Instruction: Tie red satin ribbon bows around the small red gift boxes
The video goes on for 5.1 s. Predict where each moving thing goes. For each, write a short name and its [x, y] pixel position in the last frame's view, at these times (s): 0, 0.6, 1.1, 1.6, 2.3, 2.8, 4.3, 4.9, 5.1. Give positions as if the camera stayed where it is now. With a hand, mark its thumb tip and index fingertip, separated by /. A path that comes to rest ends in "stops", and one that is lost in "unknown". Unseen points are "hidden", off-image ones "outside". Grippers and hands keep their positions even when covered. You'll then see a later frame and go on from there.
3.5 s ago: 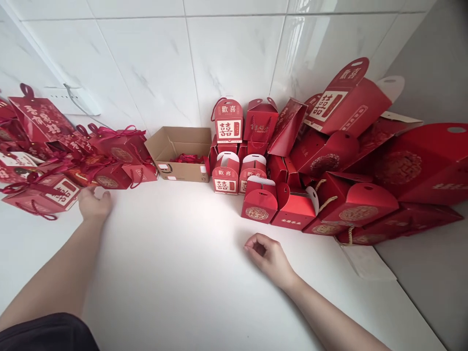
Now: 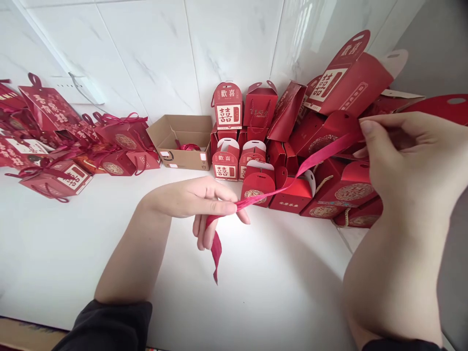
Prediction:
red satin ribbon: [271, 193] [237, 205] [236, 205] [251, 203] [250, 209] [236, 205] [245, 186] [235, 169] [234, 169]
left hand: [239, 217]/[246, 227] [240, 218]/[245, 219] [236, 203]/[240, 195] [246, 217]/[250, 210] [249, 230]/[249, 226] [250, 187]/[253, 194] [241, 195]/[247, 195] [232, 188]/[246, 168] [229, 185]/[242, 171]
right hand: [373, 127]/[364, 121] [248, 182]/[239, 200] [245, 191]/[240, 200] [252, 190]/[248, 186] [252, 196]/[252, 194] [245, 192]/[235, 179] [265, 186]/[248, 194] [246, 189]/[240, 196] [237, 206]/[235, 216]

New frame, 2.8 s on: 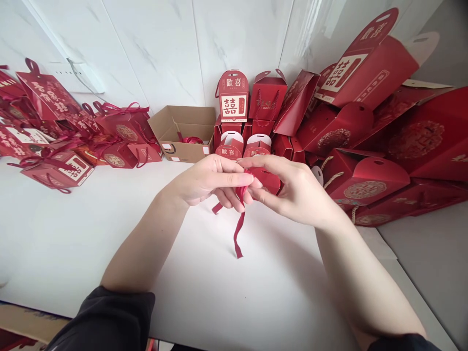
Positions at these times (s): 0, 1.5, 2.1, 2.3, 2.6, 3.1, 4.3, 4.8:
red satin ribbon: [241, 200] [251, 180] [242, 162] [239, 162] [228, 200] [263, 194] [265, 183] [245, 178]
left hand: [258, 181]/[259, 188] [246, 190]/[252, 190] [238, 181]/[252, 162] [234, 179]/[247, 165] [234, 192]/[238, 197] [251, 215]/[237, 214] [249, 184]/[263, 193] [236, 187]/[244, 197]
right hand: [251, 187]/[241, 173] [274, 180]/[255, 189] [252, 183]/[245, 191] [242, 201]/[239, 212] [266, 185]/[251, 196] [264, 162]/[249, 172] [271, 216]/[263, 224] [272, 200]/[265, 207]

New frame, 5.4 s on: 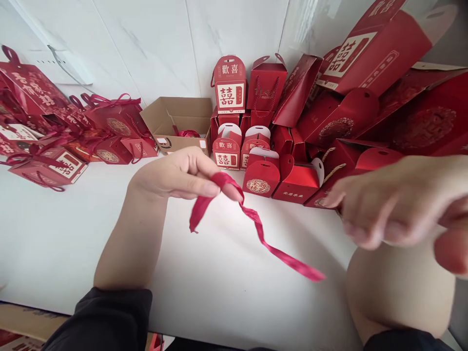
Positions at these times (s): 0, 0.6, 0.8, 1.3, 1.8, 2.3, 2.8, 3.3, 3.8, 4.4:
red satin ribbon: [247, 212] [247, 193] [248, 203] [242, 180] [249, 177] [248, 177] [249, 178] [250, 169] [244, 154] [263, 177]
left hand: [219, 193]/[225, 197] [235, 212]/[226, 220] [240, 212]/[227, 222] [233, 196]/[225, 189] [234, 182]/[232, 198] [244, 191]/[262, 183] [259, 178]/[262, 184] [249, 174]/[255, 178] [246, 154]/[253, 148] [252, 197]/[261, 201]
right hand: [451, 272]/[386, 246] [264, 225]/[261, 210] [257, 200]/[247, 222] [251, 204]/[251, 196] [268, 185]/[271, 184] [274, 160]/[266, 166] [272, 155]/[270, 162] [268, 157]/[273, 165] [250, 196]/[255, 206] [282, 142]/[280, 163]

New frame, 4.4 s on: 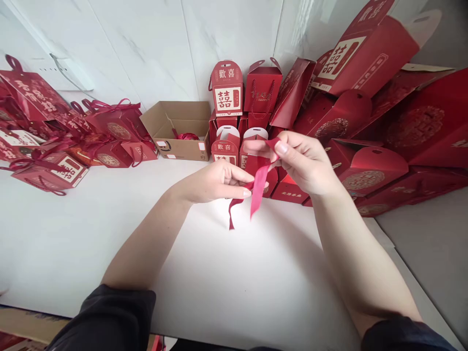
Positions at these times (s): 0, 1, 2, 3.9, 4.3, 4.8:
red satin ribbon: [260, 177] [254, 169] [240, 155] [240, 189] [248, 207] [308, 219]
left hand: [250, 197]/[259, 201] [243, 186]/[241, 193] [232, 171]/[248, 157] [237, 188]/[238, 193] [244, 207]/[237, 218] [224, 220]/[217, 231]
right hand: [277, 144]/[276, 163] [275, 158]/[252, 178] [245, 194]/[244, 203] [379, 97]/[320, 137] [255, 187]/[248, 218] [352, 214]/[353, 226]

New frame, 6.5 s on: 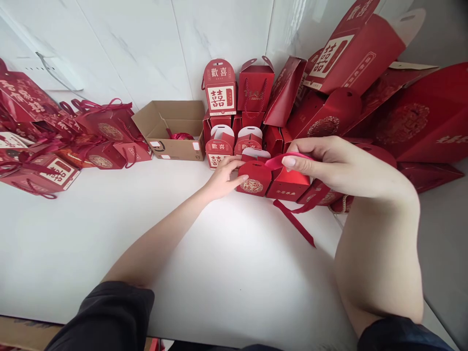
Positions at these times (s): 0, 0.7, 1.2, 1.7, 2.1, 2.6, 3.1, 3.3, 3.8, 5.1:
red satin ribbon: [300, 203] [277, 203] [261, 226] [257, 226] [257, 223] [264, 222] [243, 222] [251, 210] [254, 214] [267, 266]
small red gift box with round gold emblem: [254, 174] [217, 216] [217, 216] [220, 218] stops
left hand: [248, 177]/[248, 168] [211, 177]/[213, 174] [198, 191]/[194, 183] [213, 209]/[220, 208] [223, 217]/[224, 215] [226, 217]/[227, 211] [211, 207]/[225, 209] [211, 206]/[225, 210] [212, 206]/[225, 209] [217, 207]/[222, 212]
right hand: [284, 164]/[301, 174] [271, 179]/[274, 182] [253, 214]/[258, 225] [247, 208]/[260, 222] [246, 208]/[256, 221] [255, 210]/[261, 212] [262, 216]/[269, 228] [266, 206]/[272, 222] [274, 205]/[276, 223] [242, 213]/[245, 209]

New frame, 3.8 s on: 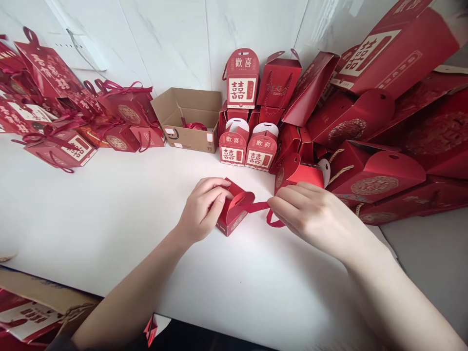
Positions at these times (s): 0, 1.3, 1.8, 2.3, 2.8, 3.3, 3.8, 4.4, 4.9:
red satin ribbon: [265, 208] [273, 259] [271, 271] [257, 315] [256, 313] [258, 312] [262, 296] [266, 293] [266, 292]
left hand: [222, 195]/[234, 200] [227, 197]/[231, 202] [216, 194]/[227, 178] [217, 188]/[225, 179] [219, 187]/[225, 180] [220, 186]/[226, 180] [220, 188]/[226, 180] [225, 200]/[233, 193] [231, 207]/[245, 196]
right hand: [286, 201]/[286, 219] [253, 206]/[255, 202] [283, 204]/[278, 203] [279, 222]/[285, 230] [254, 215]/[257, 217] [256, 216]/[259, 216] [258, 214]/[259, 209] [249, 215]/[247, 183] [247, 204]/[245, 182]

